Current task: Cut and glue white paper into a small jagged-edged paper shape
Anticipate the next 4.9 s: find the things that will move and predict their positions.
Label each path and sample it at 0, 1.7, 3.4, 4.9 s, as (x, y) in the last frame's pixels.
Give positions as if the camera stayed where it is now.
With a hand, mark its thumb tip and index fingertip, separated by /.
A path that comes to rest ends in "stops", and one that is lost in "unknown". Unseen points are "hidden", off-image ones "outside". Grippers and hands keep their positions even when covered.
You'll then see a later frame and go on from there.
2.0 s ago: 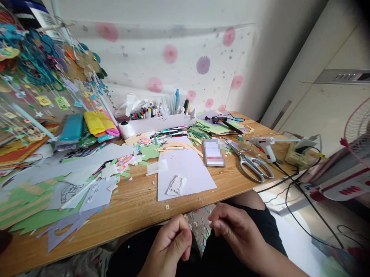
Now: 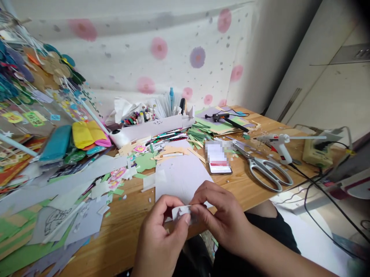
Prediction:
small white jagged-edged paper shape: (182, 213) (190, 218) (179, 263) (178, 230)
left hand: (188, 213)/(187, 212) (177, 212)/(180, 215) unknown
right hand: (193, 207)/(193, 216) (202, 214)/(199, 215) outside/(205, 275) (182, 242)/(195, 253)

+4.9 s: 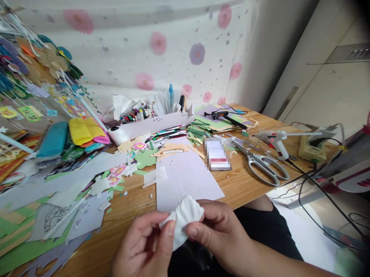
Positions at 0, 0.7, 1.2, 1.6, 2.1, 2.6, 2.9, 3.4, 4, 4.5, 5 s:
small white jagged-edged paper shape: (182, 220) (195, 220) (187, 219) (183, 212) (184, 212) (186, 204) (181, 203) (181, 207) (187, 189) (175, 176) (165, 166)
white hot glue gun with red trigger: (275, 139) (275, 139) (275, 139) (275, 139) (275, 139) (275, 139) (275, 139) (275, 139) (275, 139) (275, 139) (256, 161)
left hand: (175, 219)/(165, 215) (195, 239)/(196, 212) (179, 228)/(188, 208) (178, 213)/(180, 210) (177, 212)/(175, 227) (188, 208)/(187, 197) (183, 202)/(183, 196) (186, 210)/(187, 204) (191, 191)/(193, 192) unknown
right hand: (187, 230)/(199, 242) (197, 230)/(207, 243) (193, 224)/(199, 238) (191, 212)/(190, 207) (192, 212)/(193, 213) (194, 207)/(198, 209) (192, 212)/(192, 201) (197, 205)/(193, 207) (200, 192)/(201, 197) (279, 147)/(288, 143) (232, 170)/(234, 161)

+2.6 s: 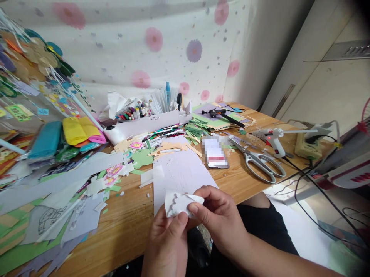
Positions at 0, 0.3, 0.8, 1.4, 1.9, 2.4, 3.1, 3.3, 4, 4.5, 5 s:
small white jagged-edged paper shape: (182, 205) (177, 203) (177, 207) (183, 189) (171, 176) (161, 165) (161, 164) (160, 165) (161, 165) (162, 165) (166, 168)
white hot glue gun with red trigger: (273, 138) (273, 138) (273, 138) (273, 138) (273, 138) (252, 159) (208, 182) (211, 182) (207, 181) (210, 182) (206, 183)
left hand: (184, 208)/(182, 198) (179, 202)/(179, 196) (182, 210)/(183, 204) (187, 191)/(189, 191) unknown
right hand: (190, 207)/(194, 208) (188, 212)/(188, 201) (193, 204)/(189, 207) (196, 191)/(198, 196) (275, 145)/(284, 141) (229, 168)/(231, 160) (203, 185)/(203, 187) (204, 184)/(206, 187) (203, 178)/(207, 186) (205, 179)/(211, 186) (201, 184)/(210, 189)

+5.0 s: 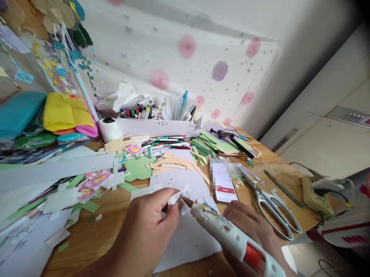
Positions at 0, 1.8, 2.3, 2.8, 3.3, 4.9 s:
white hot glue gun with red trigger: (236, 240) (290, 179) (291, 184) stops
left hand: (180, 201)/(182, 216) (186, 196)/(188, 191) (186, 196)/(192, 189) (186, 197)/(184, 211) (188, 196)/(186, 189) (183, 197)/(186, 206)
right hand: (221, 233)/(234, 245) (305, 183)/(303, 186) (194, 204)/(193, 208) (193, 207)/(194, 215) (202, 213)/(196, 215) (191, 226)/(185, 233)

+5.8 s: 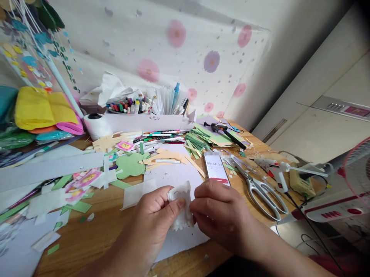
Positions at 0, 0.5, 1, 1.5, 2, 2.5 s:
small white jagged-edged paper shape: (181, 205) (177, 205) (179, 206) (184, 212) (181, 210) (184, 214)
left hand: (188, 197)/(191, 204) (187, 199)/(183, 212) unknown
right hand: (195, 208)/(191, 218) (192, 221)/(185, 224) (199, 224)/(185, 222) (197, 206)/(190, 207) (196, 212)/(185, 211) (198, 193)/(197, 200)

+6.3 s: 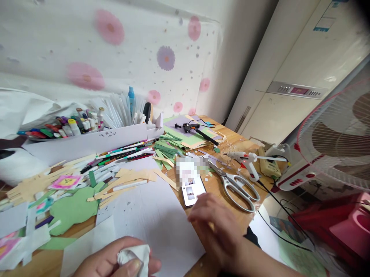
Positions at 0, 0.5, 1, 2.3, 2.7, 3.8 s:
small white jagged-edged paper shape: hidden (138, 259) outside outside outside (79, 269)
right hand: (201, 222)/(190, 220) (157, 273)/(149, 267) (157, 250)/(148, 253) outside outside (94, 268)/(101, 262)

